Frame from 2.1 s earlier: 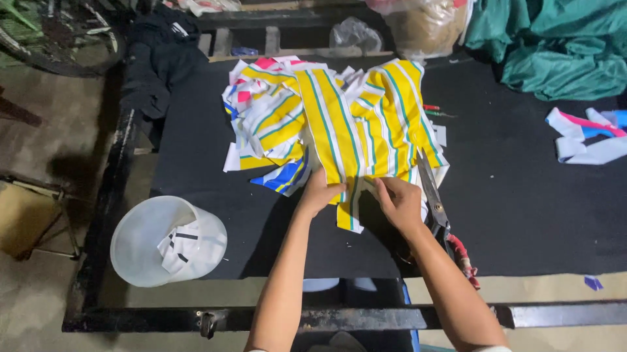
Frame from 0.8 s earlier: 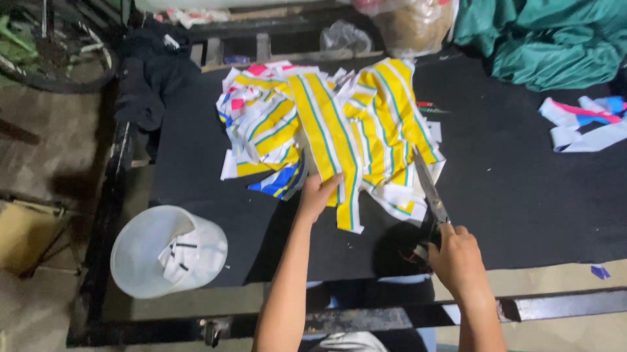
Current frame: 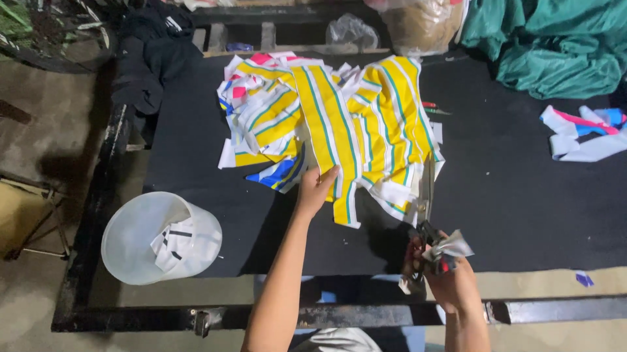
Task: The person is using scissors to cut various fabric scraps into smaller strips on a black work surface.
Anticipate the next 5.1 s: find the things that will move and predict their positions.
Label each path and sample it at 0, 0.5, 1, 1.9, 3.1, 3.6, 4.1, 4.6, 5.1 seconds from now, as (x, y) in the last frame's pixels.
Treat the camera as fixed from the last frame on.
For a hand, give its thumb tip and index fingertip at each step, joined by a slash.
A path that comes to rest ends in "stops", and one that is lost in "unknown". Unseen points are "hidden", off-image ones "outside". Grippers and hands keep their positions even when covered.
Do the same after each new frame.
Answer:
large tailor's scissors with cloth-wrapped handles: (424, 224) (419, 239) (381, 264) (363, 244) (353, 219) stops
left hand: (339, 170)/(338, 163) (337, 167)/(337, 162) (334, 156)/(336, 163) (328, 163)/(325, 156) (336, 169)/(328, 159) stops
right hand: (430, 247)/(434, 231) (407, 275)/(413, 260) (395, 346)/(384, 322) (371, 293)/(361, 275) (363, 262)/(356, 230) (364, 263)/(357, 231) (361, 259)/(358, 230) (361, 260)/(360, 232) (359, 267)/(362, 233)

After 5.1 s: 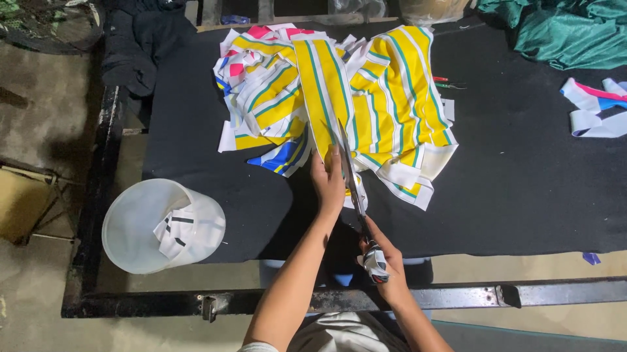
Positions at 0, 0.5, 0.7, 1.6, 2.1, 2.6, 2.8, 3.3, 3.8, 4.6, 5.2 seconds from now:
large tailor's scissors with cloth-wrapped handles: (358, 205) (359, 205) (358, 206) (359, 206) (359, 206) (390, 226) (449, 245) (489, 210) stops
long yellow fabric strip with white and green stripes: (328, 110) (328, 110) (328, 111) (327, 110) (328, 111) (324, 110) (322, 112) (319, 116) (328, 118) (342, 191) (362, 3)
left hand: (338, 152)/(329, 140) (338, 152)/(329, 141) (337, 152)/(330, 142) (339, 153)/(328, 139) (337, 153)/(328, 140) (317, 143)/(308, 138) (311, 142)/(299, 144) (302, 142)/(295, 139) (338, 151)/(329, 126) (329, 229)/(344, 210) (345, 31)/outside
right hand: (363, 253)/(367, 218) (366, 253)/(367, 219) (368, 251)/(368, 218) (367, 254)/(367, 219) (362, 257)/(367, 218) (421, 276)/(402, 240) (454, 265)/(454, 232) (470, 250)/(489, 228) (370, 201)/(371, 171) (429, 191)/(408, 197) (460, 58)/(454, 47)

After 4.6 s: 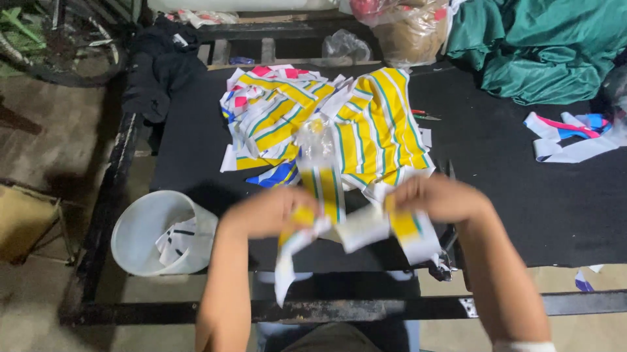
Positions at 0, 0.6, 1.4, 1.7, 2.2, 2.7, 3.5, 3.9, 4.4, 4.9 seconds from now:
long yellow fabric strip with white and green stripes: (325, 198) (336, 52) (336, 127) (336, 127) (334, 130) (338, 134) (341, 136) (339, 136) (338, 138) (333, 141)
left hand: (312, 227)/(326, 214) (323, 71)/(323, 49) (317, 165)/(311, 159) (318, 166)/(307, 152) (288, 161)/(289, 156) (306, 170)/(306, 164) (334, 174)/(328, 169) (334, 175)/(322, 171) (331, 173)/(320, 165) (324, 175)/(313, 164)
right hand: (400, 200)/(383, 206) (412, 91)/(407, 84) (361, 184)/(358, 178) (374, 181)/(375, 171) (402, 177)/(400, 169) (402, 183)/(401, 159) (361, 189)/(357, 178) (380, 180)/(379, 174) (446, 254)/(458, 246) (436, 259)/(451, 237)

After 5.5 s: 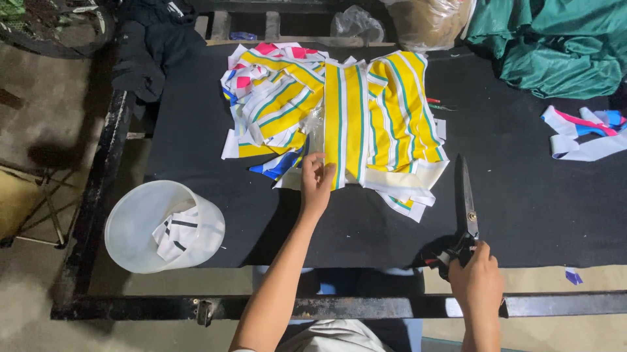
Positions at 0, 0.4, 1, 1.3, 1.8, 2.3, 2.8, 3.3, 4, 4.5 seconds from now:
large tailor's scissors with cloth-wrapped handles: (471, 225) (426, 242) (421, 250) (382, 261) (371, 246) (364, 229) (364, 224) (362, 218) stops
left hand: (336, 166)/(325, 156) (337, 166)/(324, 159) (337, 164)/(338, 169) (339, 165)/(340, 162) (344, 167)/(341, 160) (347, 170)/(345, 166) stops
right hand: (458, 259)/(477, 245) (424, 264)/(415, 256) (418, 298)/(404, 276) (386, 326)/(379, 303) (383, 287)/(372, 296) (374, 279)/(358, 254) (370, 272)/(362, 242) (365, 264)/(363, 236) stops

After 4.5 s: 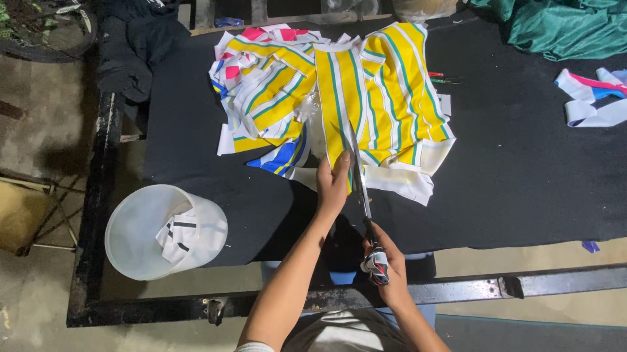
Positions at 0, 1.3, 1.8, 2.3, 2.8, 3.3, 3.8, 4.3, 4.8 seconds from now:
left hand: (347, 159)/(343, 150) (349, 161)/(344, 152) (349, 161)/(353, 156) (344, 153)/(336, 152) (347, 155)/(344, 145) (340, 144)/(332, 144) (342, 143)/(336, 141) (345, 143)/(335, 136) (345, 145)/(335, 136)

